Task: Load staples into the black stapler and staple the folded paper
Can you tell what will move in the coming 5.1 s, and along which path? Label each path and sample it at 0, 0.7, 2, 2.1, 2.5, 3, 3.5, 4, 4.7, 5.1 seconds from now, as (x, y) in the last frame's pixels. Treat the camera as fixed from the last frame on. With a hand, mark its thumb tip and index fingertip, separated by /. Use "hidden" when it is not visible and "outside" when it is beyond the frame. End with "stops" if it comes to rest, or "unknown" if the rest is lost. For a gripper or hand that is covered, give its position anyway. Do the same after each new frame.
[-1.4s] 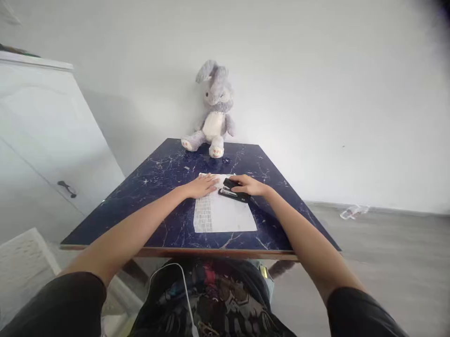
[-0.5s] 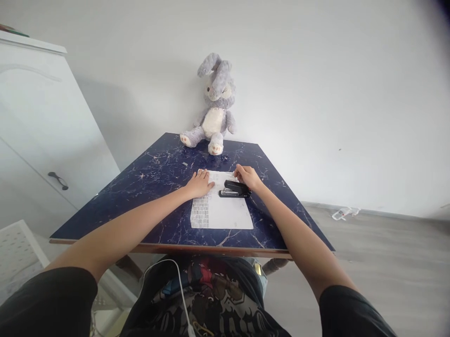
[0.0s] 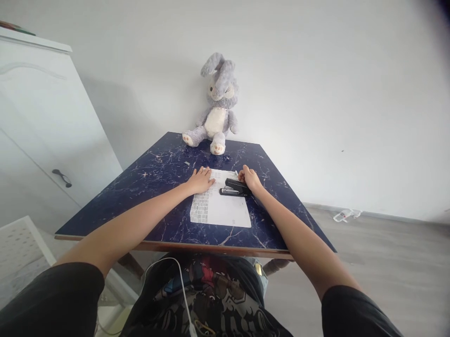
black stapler with orange button: (235, 188) (235, 188) (225, 175) (225, 175) (223, 177) (223, 177) (223, 177) (224, 176) (229, 184) (228, 186)
left hand: (214, 179)/(211, 170) (210, 172)/(212, 172) (219, 172)/(218, 177) (219, 172)/(218, 177) (218, 169)/(219, 175) (219, 170)/(218, 175) (219, 171)/(219, 175) (219, 172)/(218, 176) (216, 168)/(218, 163) (221, 179)/(225, 173)
right hand: (244, 164)/(240, 180) (242, 164)/(238, 179) (233, 177)/(221, 172) (233, 177)/(221, 172) (229, 179)/(219, 174) (229, 178)/(220, 174) (229, 178)/(219, 174) (232, 177)/(220, 173) (228, 189)/(225, 182) (228, 179)/(225, 168)

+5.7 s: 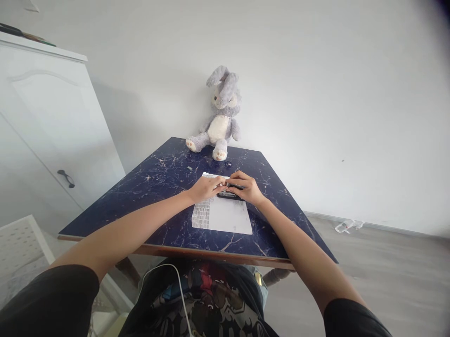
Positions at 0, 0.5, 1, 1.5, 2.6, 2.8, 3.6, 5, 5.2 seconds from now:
silver strip of staples: (190, 168) (190, 168) hidden hidden (213, 183) (213, 183) (215, 184) hidden hidden
left hand: (226, 189)/(223, 186) (217, 177)/(216, 175) (186, 175)/(193, 171) (195, 173)/(197, 172) (219, 191)/(216, 187) (219, 191)/(217, 187) (219, 193)/(219, 189) (207, 187)/(220, 192) (207, 188)/(216, 192)
right hand: (228, 189)/(224, 182) (237, 179)/(235, 171) (256, 170)/(256, 169) (258, 176)/(258, 174) (257, 179)/(258, 177) (257, 179)/(258, 176) (257, 180)/(257, 178) (257, 178)/(259, 174) (251, 177)/(249, 177)

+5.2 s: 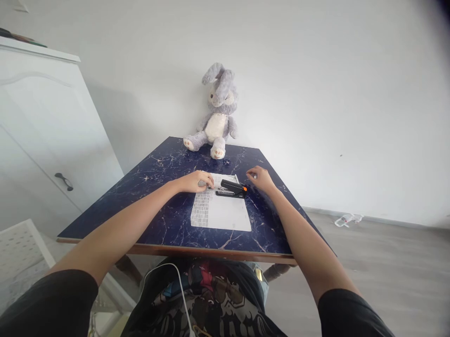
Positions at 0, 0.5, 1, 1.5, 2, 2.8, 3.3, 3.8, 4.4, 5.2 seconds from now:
black stapler with orange button: (231, 189) (231, 189) (231, 189) (231, 189) (232, 189) (232, 189) (231, 189) (232, 189) (232, 189) (250, 180)
left hand: (205, 187)/(214, 191) (207, 186)/(212, 191) (208, 187)/(208, 190) (211, 186)/(210, 191) (214, 186)/(213, 191) (218, 187)/(217, 191) (219, 187)/(218, 191) (219, 185)/(220, 181) (221, 185)/(227, 181) (216, 186)/(214, 184)
right hand: (248, 174)/(246, 174) (243, 187)/(238, 183) (246, 198)/(239, 190) (246, 197)/(239, 190) (246, 198)/(239, 190) (246, 198)/(238, 190) (246, 198)/(238, 190) (246, 198)/(238, 191) (245, 198)/(238, 191) (248, 184)/(245, 177)

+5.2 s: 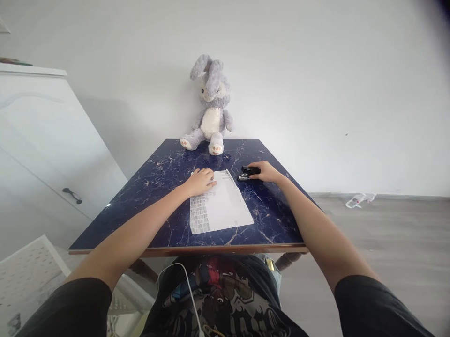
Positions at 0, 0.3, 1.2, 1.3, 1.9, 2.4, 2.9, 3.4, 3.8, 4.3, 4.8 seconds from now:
black stapler with orange button: (251, 173) (244, 177) (245, 178) (245, 178) (241, 176) (242, 177) (250, 177) (253, 178) (253, 177) stops
left hand: (217, 183)/(215, 181) (225, 193)/(233, 184) (224, 196)/(234, 189) (224, 196)/(235, 189) (224, 197)/(234, 192) (224, 197)/(234, 193) (224, 197)/(234, 191) (225, 193)/(232, 185) (226, 193)/(235, 184) (225, 195)/(232, 190) (224, 195)/(232, 190)
right hand: (250, 177)/(246, 170) (242, 181)/(237, 174) (256, 151)/(251, 143) (254, 152)/(250, 140) (230, 171)/(225, 168) (227, 176)/(228, 176) (241, 165)/(243, 174) (242, 167)/(244, 175) (242, 167)/(242, 173) (239, 179)/(230, 184) (243, 182)/(235, 188)

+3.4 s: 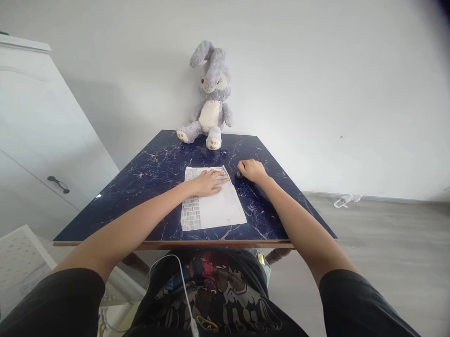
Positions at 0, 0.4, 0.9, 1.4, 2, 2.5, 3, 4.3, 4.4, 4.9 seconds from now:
left hand: (221, 188)/(229, 181) (222, 188)/(232, 180) (221, 190)/(228, 186) (220, 190)/(228, 186) (219, 191)/(228, 186) (219, 192)/(228, 186) (220, 192)/(229, 188) (211, 182)/(217, 169) (212, 182)/(217, 170) (187, 148)/(181, 161)
right hand: (240, 163)/(241, 171) (239, 163)/(239, 169) (236, 175)/(226, 179) (240, 178)/(232, 183) (238, 177)/(225, 177) (228, 178)/(229, 178) (230, 180)/(220, 171) (223, 178)/(216, 171) (222, 178)/(216, 172) (225, 178)/(218, 175)

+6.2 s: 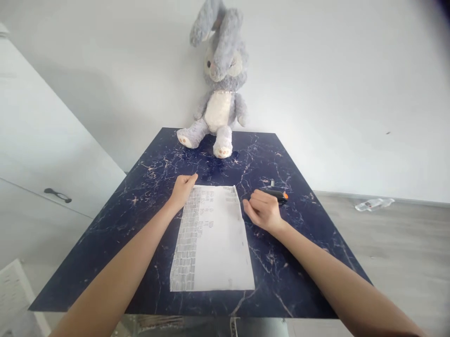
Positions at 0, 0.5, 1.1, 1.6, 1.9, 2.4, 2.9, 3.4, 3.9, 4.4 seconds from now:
black stapler with orange button: (271, 197) (267, 191) (243, 187) (238, 192) (238, 192) (236, 190) (235, 193) (252, 186) (241, 219) (243, 230)
folded white printed paper: (212, 235) (212, 235) (212, 235) (212, 235) (212, 235) (212, 235) (212, 235) (232, 222) (237, 225) (236, 224)
left hand: (197, 174)/(187, 188) (205, 176)/(197, 191) (233, 209)/(232, 189) (229, 200)/(226, 191) (228, 201)/(226, 194) (227, 199)/(227, 192) (231, 205)/(227, 195) (217, 193)/(222, 189) (226, 202)/(230, 193) (222, 201)/(229, 193)
right hand: (244, 200)/(257, 214) (271, 198)/(269, 192) (246, 189)/(247, 188) (243, 196)/(245, 189) (254, 181)/(245, 186) (248, 187)/(244, 185) (242, 197)/(244, 189) (260, 187)/(260, 183) (254, 226)/(254, 215) (265, 181)/(267, 181)

